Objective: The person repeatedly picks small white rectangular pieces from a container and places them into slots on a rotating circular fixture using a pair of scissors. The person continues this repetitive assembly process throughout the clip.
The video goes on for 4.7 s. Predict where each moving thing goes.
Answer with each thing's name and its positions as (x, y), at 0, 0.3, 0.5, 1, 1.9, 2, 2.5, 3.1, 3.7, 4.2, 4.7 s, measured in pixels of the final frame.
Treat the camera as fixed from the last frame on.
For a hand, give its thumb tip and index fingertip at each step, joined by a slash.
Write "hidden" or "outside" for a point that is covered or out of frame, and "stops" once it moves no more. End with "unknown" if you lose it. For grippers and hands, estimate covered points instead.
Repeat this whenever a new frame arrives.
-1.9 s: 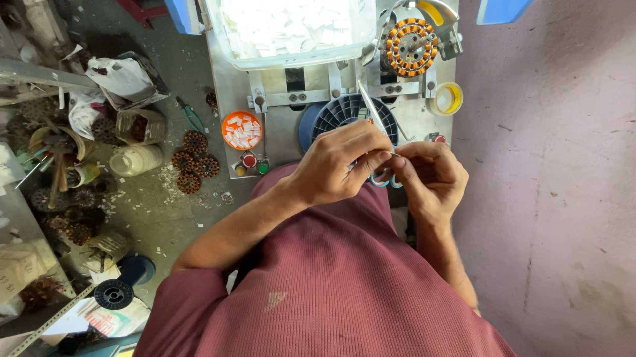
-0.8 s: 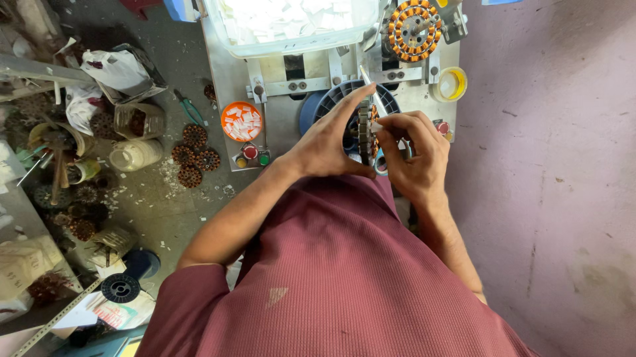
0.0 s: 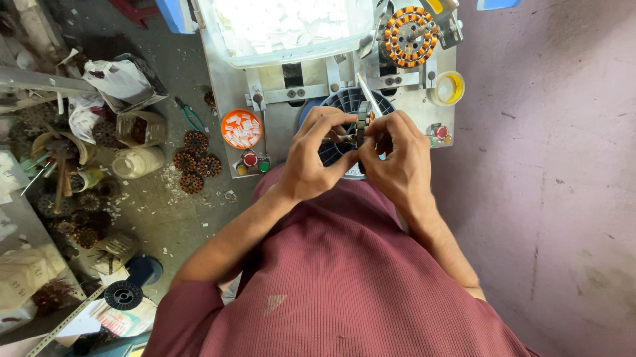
scissors with teal handles: (378, 112) (378, 112) (378, 112) (378, 112) (378, 112) (378, 112) (388, 142) (392, 147) (412, 152) (370, 245) (444, 265)
small white insulation piece: hidden hidden hidden hidden hidden hidden hidden hidden (276, 33) (283, 79) (283, 83)
left hand: (356, 157)/(353, 121) (353, 142)/(351, 133) (350, 139)/(352, 131) (351, 136)/(353, 133) (350, 130)/(351, 125) (332, 100)/(334, 96) (252, 32)/(261, 8) (260, 6)/(261, 2) (267, 31)/(266, 42) (284, 87)/(273, 74) (285, 87)/(285, 80)
right hand: (369, 136)/(373, 132) (366, 135)/(369, 129) (367, 144)/(371, 123) (369, 138)/(370, 132) (374, 143)/(374, 136) (381, 143)/(384, 138) (375, 172)/(387, 153) (386, 173)/(398, 158) (394, 176)/(404, 160) (398, 250)/(377, 219) (471, 287)/(444, 259)

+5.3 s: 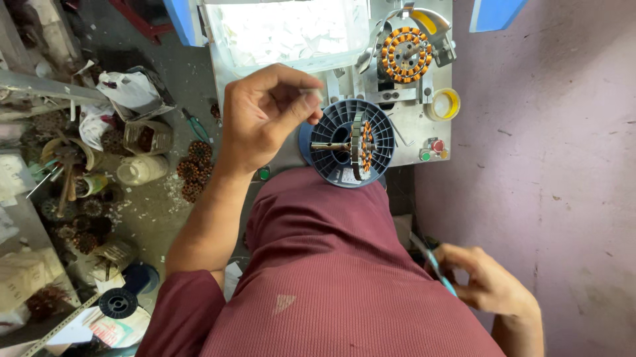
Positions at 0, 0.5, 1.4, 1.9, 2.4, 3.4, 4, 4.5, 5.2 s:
scissors with teal handles: (430, 258) (375, 162) (368, 158) (392, 150) (380, 120) stops
small white insulation piece: (311, 94) (343, 77) (345, 80) (350, 88) (372, 127) (372, 158) (368, 133) (366, 137) (363, 143)
left hand: (318, 97)/(320, 88) (345, 81)/(343, 71) (343, 86)/(342, 76) (349, 95)/(346, 87) (367, 133)/(367, 128) (365, 162)/(366, 159) (372, 182)/(366, 106) (364, 173)/(367, 111) (352, 142)/(355, 139)
right hand: (441, 286)/(431, 270) (364, 206)/(366, 187) (362, 202)/(365, 186) (378, 183)/(391, 170) (381, 168)/(388, 154) (373, 162)/(380, 150) (375, 135)/(376, 127) (371, 142)/(371, 135) (376, 145)/(376, 138)

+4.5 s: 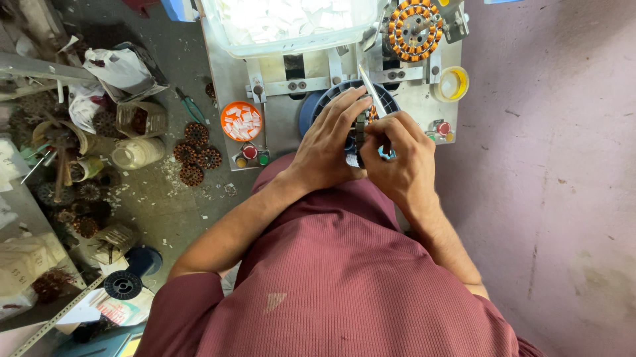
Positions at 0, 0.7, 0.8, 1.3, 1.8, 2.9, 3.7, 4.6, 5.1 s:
scissors with teal handles: (381, 111) (381, 111) (381, 111) (381, 111) (381, 111) (381, 111) (392, 138) (399, 142) (398, 155)
small white insulation piece: hidden hidden hidden hidden hidden hidden hidden (308, 21) (348, 53)
left hand: (364, 165)/(368, 101) (351, 133)/(354, 130) (351, 134)/(354, 131) (351, 134)/(353, 131) (352, 135)/(353, 133) (358, 139)/(354, 133) (284, 29)/outside (308, 27)/(307, 10) (348, 58)/(347, 46)
right hand: (371, 133)/(371, 127) (377, 136)/(377, 128) (375, 137)/(375, 129) (371, 135)/(373, 131) (372, 136)/(375, 135) (371, 140)/(375, 136) (386, 163)/(398, 150) (393, 173)/(407, 158) (379, 202)/(375, 174)

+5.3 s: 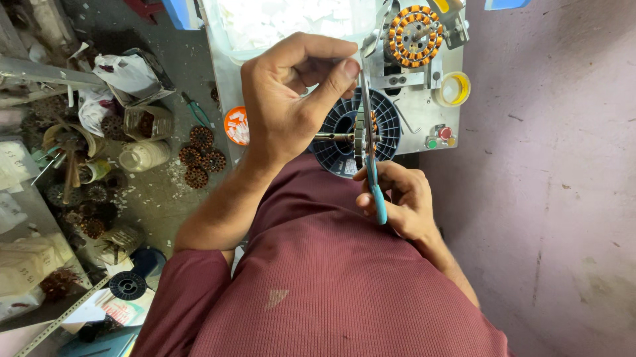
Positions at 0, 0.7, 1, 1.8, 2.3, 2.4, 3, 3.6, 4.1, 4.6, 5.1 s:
scissors with teal handles: (371, 151) (371, 151) (378, 150) (385, 120) stops
small white insulation piece: (355, 58) (351, 68) (354, 72) (394, 148) (387, 144) (387, 146) (380, 130) (373, 134) (368, 137) (361, 137) hidden
left hand: (352, 62)/(353, 50) (349, 72)/(349, 62) (352, 80)/(351, 68) (385, 147)/(380, 142) (381, 150)/(379, 140) (376, 153)/(377, 145) (377, 159)/(376, 112) (374, 165)/(372, 102) (362, 153)/(355, 113) (352, 139)/(353, 137) (354, 137)/(351, 137)
right hand: (358, 199)/(359, 178) (359, 197)/(363, 180) (370, 196)/(374, 179) (401, 153)/(405, 146) (392, 151)/(396, 143) (387, 153)/(393, 147) (385, 137)/(390, 123) (373, 137)/(372, 129) (377, 143)/(378, 129) (368, 142)/(370, 135) (372, 139)/(373, 137)

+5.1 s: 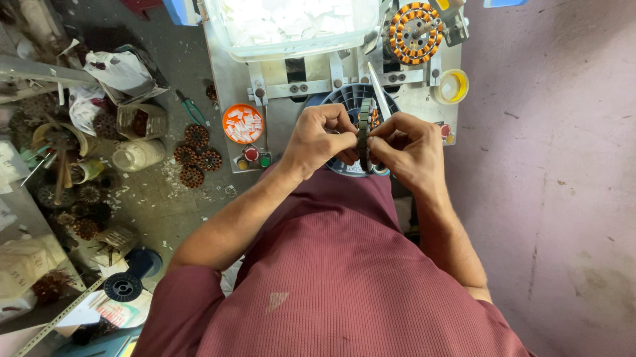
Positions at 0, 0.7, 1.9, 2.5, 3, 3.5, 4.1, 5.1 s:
scissors with teal handles: (386, 114) (386, 114) (405, 144) (359, 220) (438, 187) (358, 151) (357, 148) (386, 130)
small white insulation piece: hidden hidden hidden (291, 21) (302, 37) (331, 55) (335, 61) (365, 105)
left hand: (355, 137)/(353, 137) (320, 67)/(324, 57) outside (298, 26)/(287, 12) (307, 41)/(302, 27) (333, 59)/(330, 45) (335, 70)/(333, 57) (361, 104)/(365, 100)
right hand: (374, 138)/(374, 137) (385, 145)/(392, 136) (391, 168)/(404, 156) (391, 228)/(380, 207) (413, 236)/(414, 206) (352, 195)/(355, 173) (354, 194)/(359, 174) (383, 158)/(397, 143)

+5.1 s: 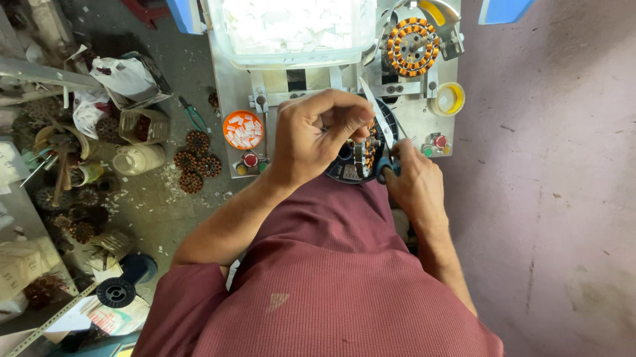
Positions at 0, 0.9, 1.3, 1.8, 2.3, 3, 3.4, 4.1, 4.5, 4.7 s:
scissors with teal handles: (389, 138) (386, 119) stops
copper-wound stator with shaft: (365, 151) (365, 151) (365, 151) (365, 151) (373, 141) stops
small white insulation piece: (369, 113) (390, 154) (382, 161) (380, 138) (375, 138) (367, 139) (365, 141) hidden hidden hidden
left hand: (365, 112)/(369, 109) (384, 155)/(387, 150) (377, 161)/(375, 158) (376, 163)/(377, 125) (376, 177)/(375, 108) (354, 141)/(355, 136) (353, 139)/(356, 136) (353, 139)/(353, 138) (357, 141)/(352, 137) (354, 139)/(353, 131)
right hand: (383, 166)/(398, 152) (398, 158)/(402, 152) (387, 160)/(387, 158) (385, 145)/(390, 131) (377, 141)/(377, 133) (371, 148)/(378, 132) (375, 143)/(376, 137) stops

